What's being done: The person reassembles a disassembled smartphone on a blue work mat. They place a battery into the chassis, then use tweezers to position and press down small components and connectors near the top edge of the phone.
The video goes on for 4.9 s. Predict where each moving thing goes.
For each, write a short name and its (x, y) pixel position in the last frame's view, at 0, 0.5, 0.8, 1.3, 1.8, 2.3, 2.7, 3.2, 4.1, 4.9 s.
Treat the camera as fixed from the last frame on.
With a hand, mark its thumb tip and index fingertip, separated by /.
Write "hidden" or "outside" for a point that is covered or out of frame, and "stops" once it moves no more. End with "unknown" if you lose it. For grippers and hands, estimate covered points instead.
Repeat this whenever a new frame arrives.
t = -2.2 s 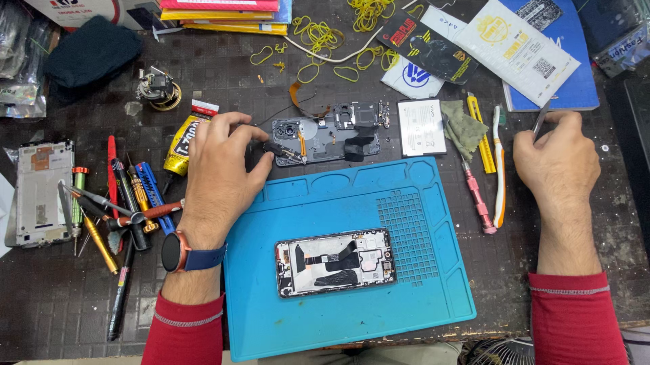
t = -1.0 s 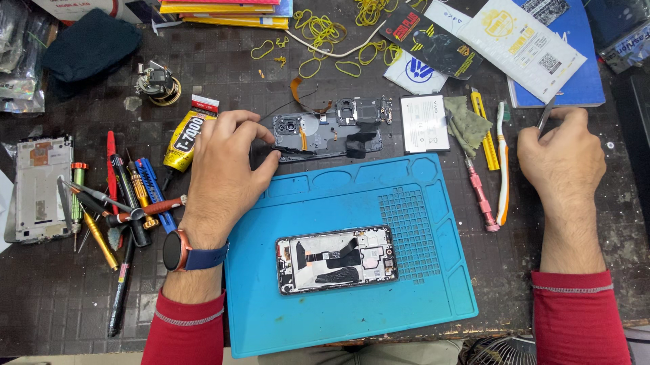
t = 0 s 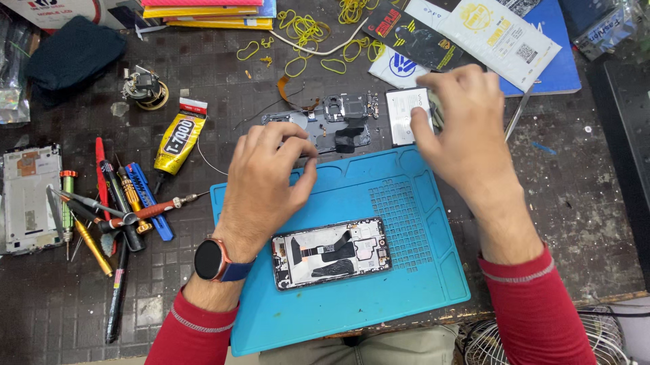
opened smartphone chassis: (331, 253) (331, 253) (331, 253) (331, 253) (331, 253) (343, 255) (346, 247) (354, 241) (353, 226) (353, 227)
small charging circuit board: (373, 104) (373, 104) (375, 103) (388, 102) (440, 79) (482, 71) (476, 78) (464, 83) (468, 86) (435, 113)
left hand: (310, 164)/(309, 155) (355, 212)/(356, 203) (347, 203)/(350, 194) (346, 200)/(347, 192) (361, 227)/(355, 196) (356, 285)/(368, 219) (366, 273)/(362, 214) (378, 234)/(377, 199) (375, 213)/(362, 187) (375, 213)/(358, 194)
right hand: (421, 110)/(424, 87) (381, 109)/(375, 90) (379, 112)/(378, 92) (386, 109)/(390, 93) (452, 82)/(455, 73) (506, 73)/(506, 67) (498, 71)/(500, 64) (485, 79)/(486, 71) (492, 87)/(483, 78) (449, 113)/(431, 95)

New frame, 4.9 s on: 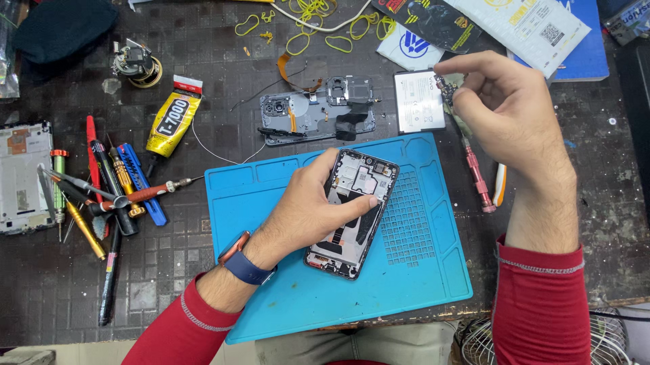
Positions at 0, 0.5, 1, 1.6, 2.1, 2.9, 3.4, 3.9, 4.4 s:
small charging circuit board: (446, 93) (436, 91) (347, 269) stops
right hand: (461, 93)/(443, 72) (459, 93)/(466, 79) (367, 277)/(368, 263) (363, 280)/(365, 267) (363, 281)/(366, 268) (372, 284)/(356, 265) (365, 282)/(359, 265) stops

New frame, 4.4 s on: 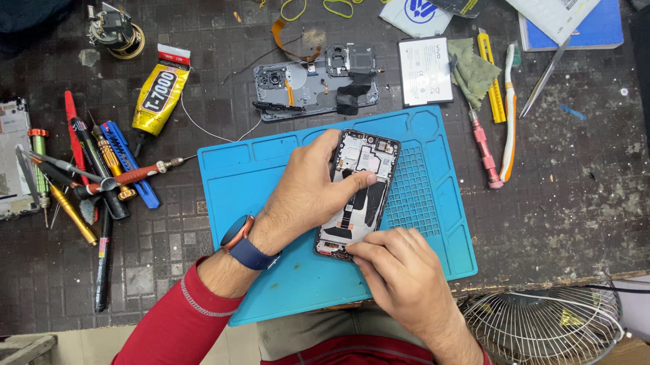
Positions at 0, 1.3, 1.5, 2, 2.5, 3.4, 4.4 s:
opened smartphone chassis: (357, 195) (359, 193) (359, 193) (362, 193) (372, 173) (351, 246) (329, 228)
small charging circuit board: (341, 250) (339, 249) (339, 248) (342, 250) (425, 213) (382, 196) (415, 176)
left hand: (372, 177)/(355, 154) (377, 175)/(361, 149) (376, 176)/(362, 152) (380, 176)/(363, 151) (357, 153)/(359, 142) (373, 209)/(386, 199) (359, 197)/(367, 181)
right hand: (359, 260)/(355, 246) (366, 266)/(354, 247) (368, 279)/(353, 247) (369, 271)/(357, 250) (403, 230)/(448, 202) (397, 212)/(402, 190) (429, 188)/(435, 181)

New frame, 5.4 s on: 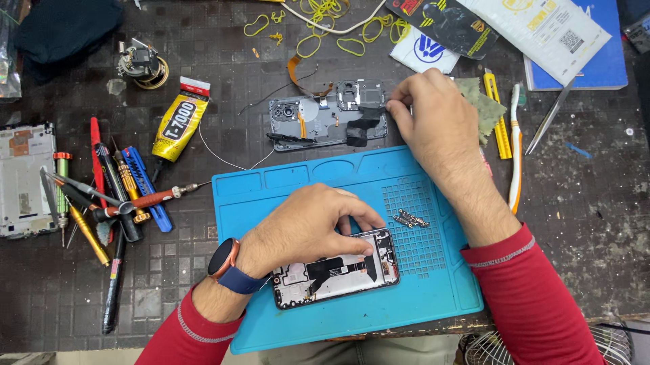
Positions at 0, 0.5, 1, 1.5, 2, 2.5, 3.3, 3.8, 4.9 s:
opened smartphone chassis: (335, 269) (336, 269) (336, 271) (333, 273) (334, 272) (330, 269) (328, 269) (334, 266) (351, 292)
tiny dark phone component: (386, 105) (420, 148) (383, 235) hidden hidden hidden hidden (385, 234) hidden
left hand: (367, 253)/(381, 228) (373, 256)/(379, 229) (371, 256)/(379, 230) (371, 257)/(377, 232) (371, 258)/(378, 231) (364, 250)/(375, 231) (367, 251)/(380, 230) (371, 250)/(375, 229) (388, 257)/(390, 238)
right hand: (392, 107)/(401, 101) (430, 156)/(436, 147) (390, 242)/(397, 232) (384, 239)/(390, 229) (384, 247)/(386, 234) (388, 254)/(391, 237) (398, 259)/(389, 236) (391, 245)/(398, 228) (399, 266)/(408, 230)

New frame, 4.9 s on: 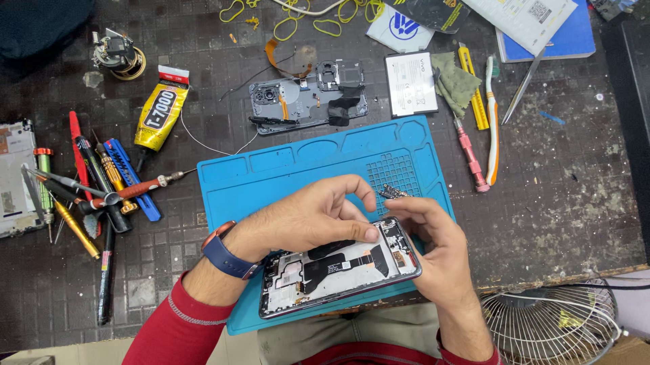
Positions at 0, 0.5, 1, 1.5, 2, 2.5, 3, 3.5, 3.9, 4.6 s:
opened smartphone chassis: (340, 269) (336, 276) (330, 275) (331, 240) (258, 133) (265, 138) (339, 170) (342, 246) (338, 250) (337, 257)
small charging circuit board: (393, 193) (393, 193) (393, 193) (393, 193) (393, 193) (392, 199) (397, 204) (411, 203) (406, 199) (372, 209)
left hand: (374, 231)/(375, 214) (372, 240)/(375, 220) (373, 244)/(384, 228) (357, 204)/(367, 187) (244, 170)/(225, 142) (297, 188)/(296, 198) (325, 164)/(304, 143) (360, 205)/(370, 184) (355, 210)/(363, 195) (353, 228)/(366, 201)
right hand: (386, 242)/(394, 207) (388, 243)/(392, 226) (388, 246)/(392, 234) (390, 219)/(406, 181) (387, 214)/(400, 184) (388, 212)/(399, 190) (393, 210)/(405, 203) (416, 206)/(430, 199) (408, 211)/(417, 194) (384, 226)/(393, 217)

